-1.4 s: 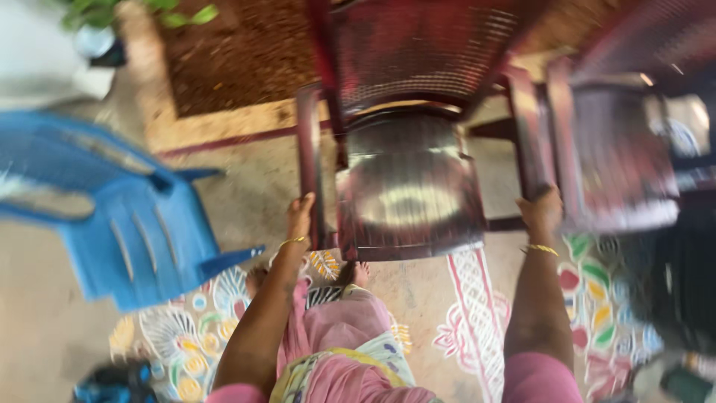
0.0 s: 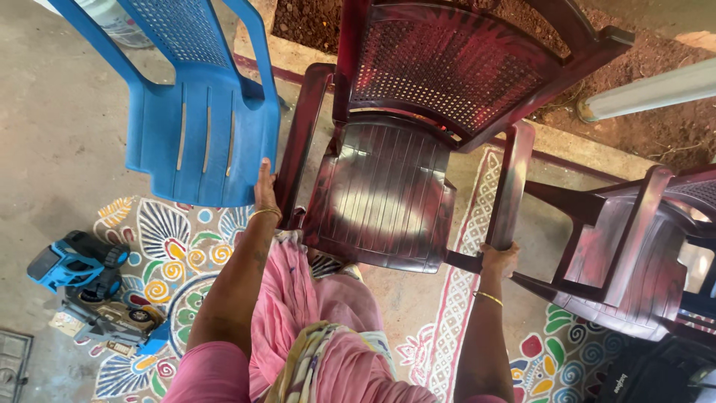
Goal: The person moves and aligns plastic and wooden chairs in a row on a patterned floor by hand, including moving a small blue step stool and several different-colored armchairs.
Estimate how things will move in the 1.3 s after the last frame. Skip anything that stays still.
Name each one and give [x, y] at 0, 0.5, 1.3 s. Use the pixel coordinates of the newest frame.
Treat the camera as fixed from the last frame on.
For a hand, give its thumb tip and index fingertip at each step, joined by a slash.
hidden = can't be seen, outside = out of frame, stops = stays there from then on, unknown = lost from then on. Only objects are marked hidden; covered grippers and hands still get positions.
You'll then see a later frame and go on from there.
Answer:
maroon plastic armchair: [392, 151] [393, 151] [408, 168]
left hand: [263, 162]/[270, 168] [290, 166]/[274, 164] [296, 223]/[278, 188]
right hand: [480, 242]/[513, 238] [474, 250]/[520, 239] [406, 342]/[441, 327]

